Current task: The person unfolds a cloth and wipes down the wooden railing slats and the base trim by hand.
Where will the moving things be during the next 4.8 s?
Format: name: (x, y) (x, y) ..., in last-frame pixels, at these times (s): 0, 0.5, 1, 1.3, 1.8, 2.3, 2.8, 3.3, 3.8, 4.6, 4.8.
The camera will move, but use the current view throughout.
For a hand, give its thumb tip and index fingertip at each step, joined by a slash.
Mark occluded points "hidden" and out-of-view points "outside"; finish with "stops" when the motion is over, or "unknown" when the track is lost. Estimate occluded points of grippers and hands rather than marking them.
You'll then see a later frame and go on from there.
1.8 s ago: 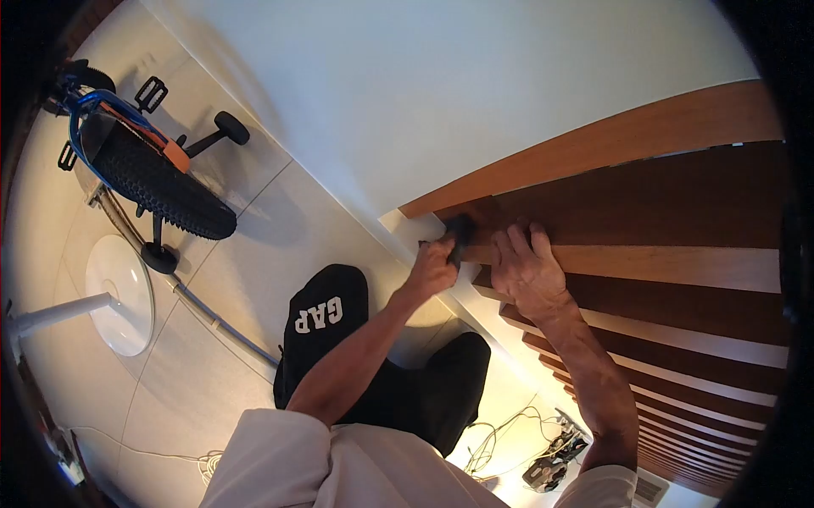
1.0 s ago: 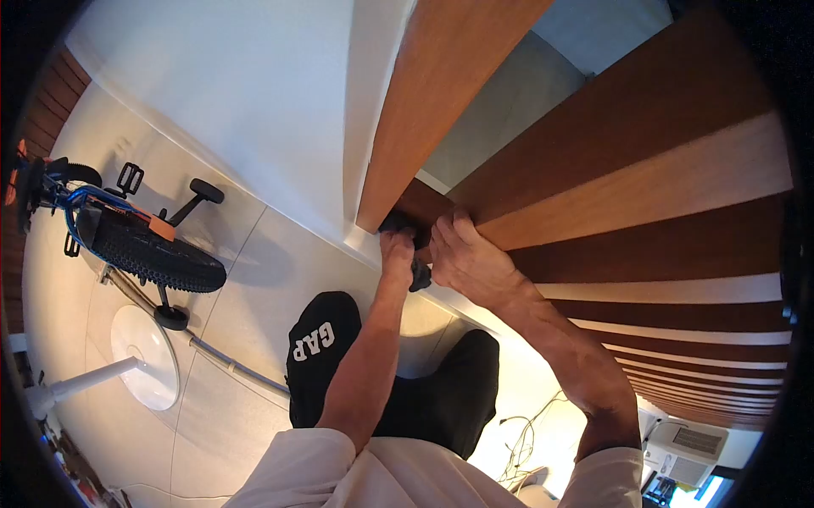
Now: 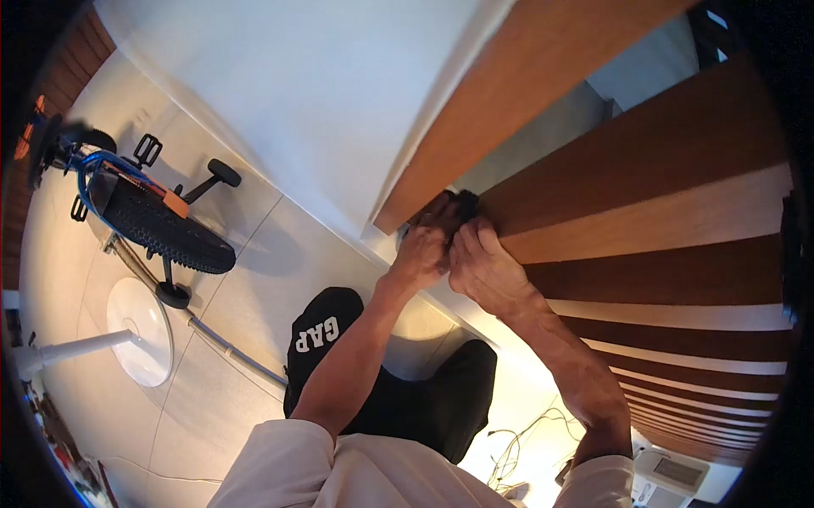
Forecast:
dark gray cloth: (455, 210) (448, 229) (422, 245) (435, 266) (468, 350) (469, 360) (500, 262) (502, 267) (503, 255) (465, 346) (466, 331)
left hand: (449, 239)/(459, 216) (446, 270)/(454, 234) (435, 264)/(433, 237) (424, 299)/(439, 270) (456, 332)/(458, 304) (468, 360)/(468, 347) (493, 301)/(503, 278) (504, 282)/(516, 258) (499, 293)/(506, 266) (465, 352)/(474, 317) (451, 314)/(448, 307)
right hand: (472, 264)/(474, 246) (453, 284)/(451, 265) (445, 281)/(447, 265) (436, 303)/(441, 293) (513, 332)/(499, 326) (504, 320)/(493, 326) (533, 348)/(533, 319) (539, 314)/(545, 286) (539, 319)/(541, 301) (482, 347)/(476, 323) (477, 355)/(473, 343)

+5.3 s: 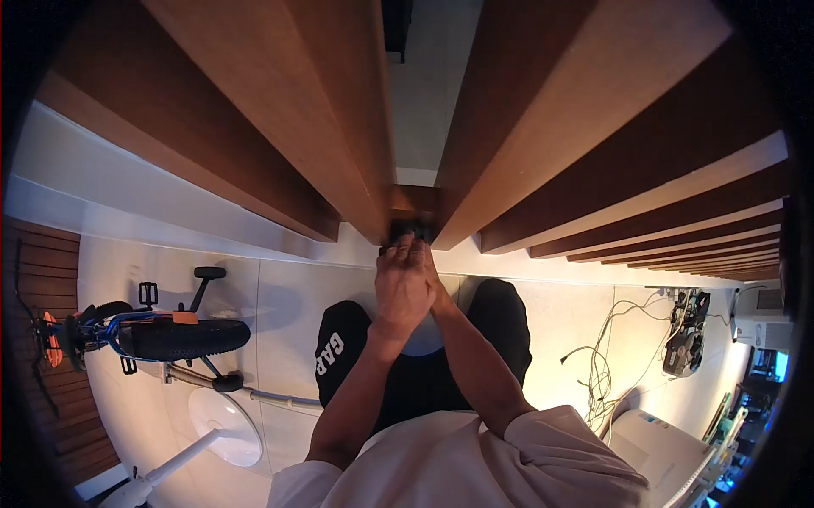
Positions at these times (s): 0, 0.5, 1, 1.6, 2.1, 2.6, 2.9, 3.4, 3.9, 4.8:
dark gray cloth: (410, 231) (407, 223) (401, 256) (406, 251) (401, 256) (438, 271) (485, 315) (487, 236) (479, 197) (468, 257)
left hand: (418, 272)/(419, 241) (408, 256)/(396, 235) (405, 266)/(400, 260) (438, 260)/(432, 240) (436, 257)/(431, 237) (450, 315)/(454, 285) (465, 289)/(458, 279) (462, 275)/(461, 265) (484, 272)/(484, 253) (464, 240)/(437, 213)
right hand: (404, 251)/(401, 245) (402, 245)/(394, 241) (411, 288)/(403, 272) (448, 252)/(432, 227) (447, 251)/(432, 226) (462, 288)/(461, 283) (505, 308)/(496, 293) (472, 271)/(478, 254) (458, 235)/(469, 207) (471, 262)/(479, 238)

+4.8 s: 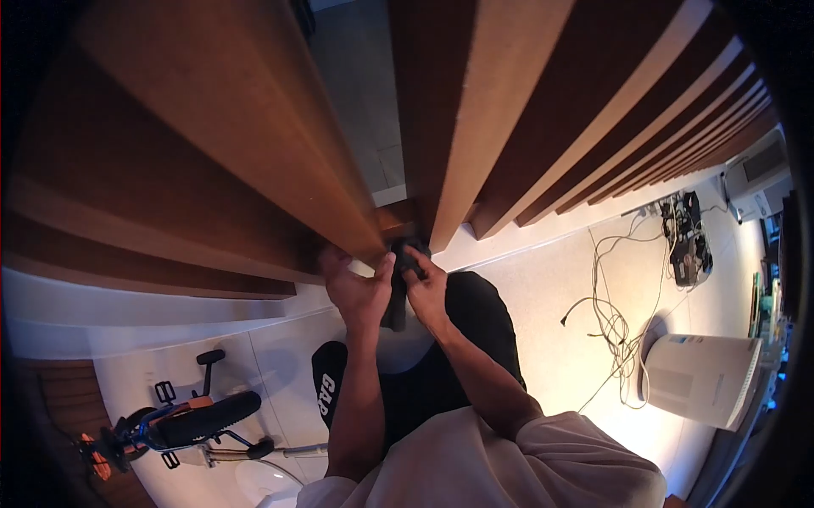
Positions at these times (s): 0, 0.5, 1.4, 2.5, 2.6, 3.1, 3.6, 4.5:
dark gray cloth: (402, 267) (393, 257) (408, 318) (410, 260) (411, 260) (418, 240) (419, 281) (445, 274)
left hand: (379, 255)/(343, 241) (386, 244)/(361, 234) (391, 325)/(388, 299) (434, 257)/(429, 254) (437, 257)/(429, 249) (425, 259)/(422, 247) (425, 306)/(417, 283) (392, 271)/(375, 274)
right hand: (405, 270)/(406, 245) (396, 257)/(394, 239) (422, 304)/(398, 289) (444, 245)/(434, 227) (443, 242)/(433, 225) (442, 258)/(428, 243) (439, 273)/(428, 279) (466, 278)/(455, 277)

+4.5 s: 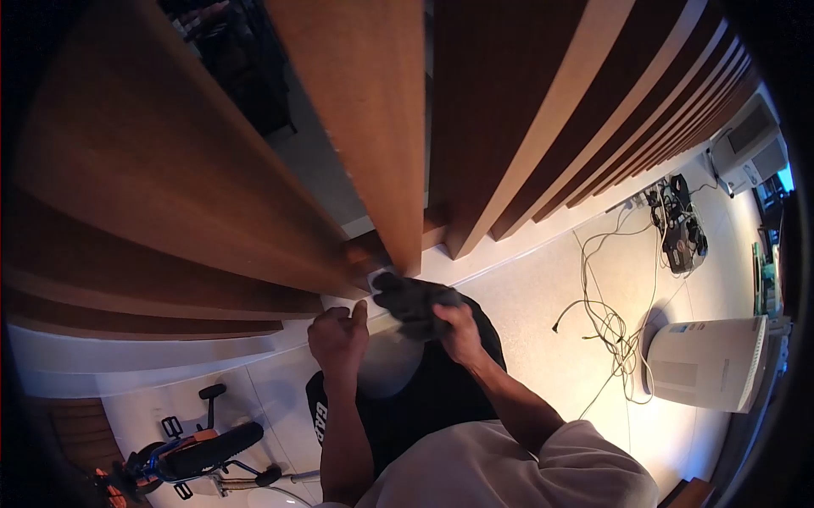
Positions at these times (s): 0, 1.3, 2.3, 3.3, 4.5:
dark gray cloth: (412, 302) (436, 229) (460, 263) (501, 205) (491, 270)
left hand: (362, 304)/(347, 308) (419, 240)/(376, 224) (420, 235)/(385, 221) (420, 226)/(372, 212) (425, 230)/(388, 229)
right hand: (434, 304)/(422, 304) (429, 266)/(428, 248) (470, 278)/(463, 273) (499, 215)/(506, 174) (491, 279)/(489, 268)

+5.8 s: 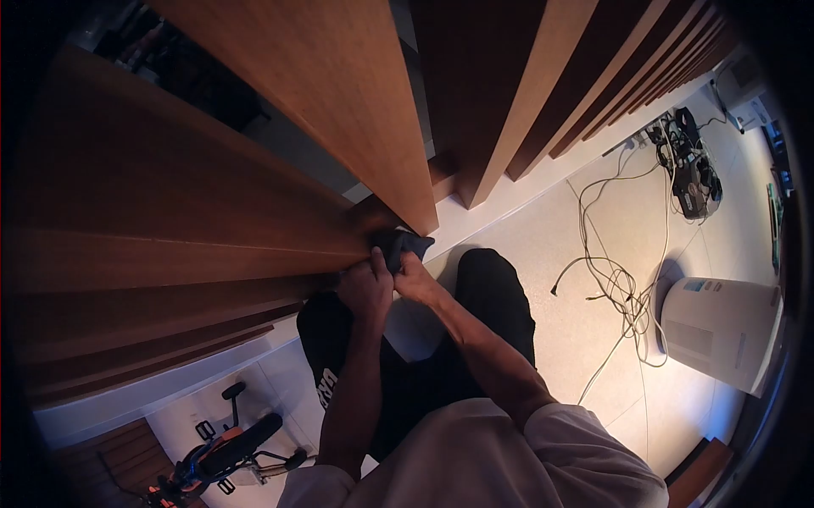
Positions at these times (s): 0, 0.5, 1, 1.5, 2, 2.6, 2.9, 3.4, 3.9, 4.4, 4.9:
dark gray cloth: (399, 246) (418, 269) (393, 292) (406, 242) (403, 238) (403, 236) (389, 246) (495, 251) (435, 177) (432, 172) (439, 176)
left hand: (376, 249)/(374, 269) (375, 259)/(383, 260) (409, 293)/(402, 281) (433, 230)/(430, 233) (428, 238)/(426, 236) (425, 234)/(423, 233) (407, 263)/(403, 255) (487, 320)/(489, 304) (438, 202)/(399, 202) (428, 192)/(401, 206) (447, 187)/(411, 189)
right hand: (381, 264)/(377, 256) (429, 272)/(418, 257) (412, 287)/(387, 270) (395, 227)/(387, 212) (403, 229)/(384, 214) (406, 231)/(382, 215) (409, 252)/(395, 245) (499, 272)/(491, 270) (443, 223)/(433, 201) (439, 206)/(434, 193) (437, 213)/(433, 207)

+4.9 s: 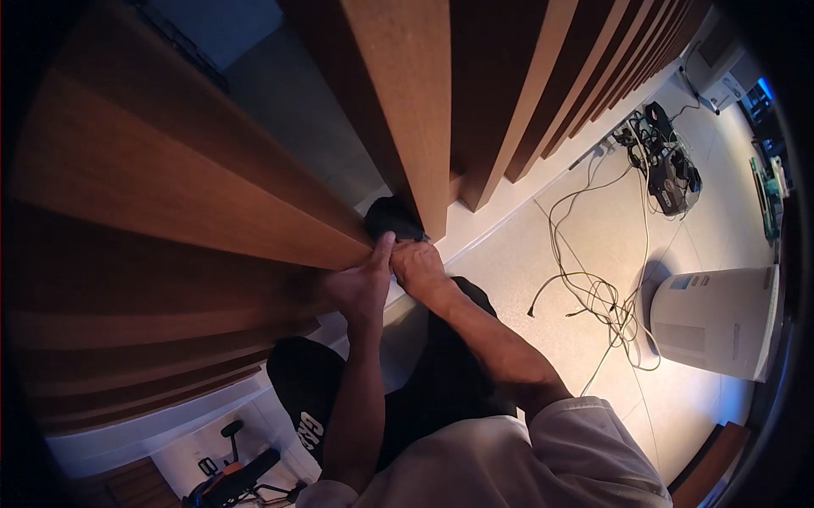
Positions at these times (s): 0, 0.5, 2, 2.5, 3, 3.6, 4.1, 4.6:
dark gray cloth: (393, 220) (386, 214) (413, 252) (424, 254) (421, 260) (412, 245) (413, 250) (409, 244)
left hand: (390, 236)/(360, 240) (387, 244)/(367, 246) (389, 273)/(379, 273) (417, 278)/(411, 262) (409, 279)/(405, 274) (406, 278)/(404, 264) (406, 285)/(400, 278) (408, 281)/(406, 266)
right hand: (394, 255)/(390, 250) (389, 250)/(383, 241) (407, 264)/(400, 252) (394, 289)/(398, 258) (392, 289)/(401, 268) (402, 278)/(405, 252) (396, 289)/(396, 258) (397, 278)/(397, 256)

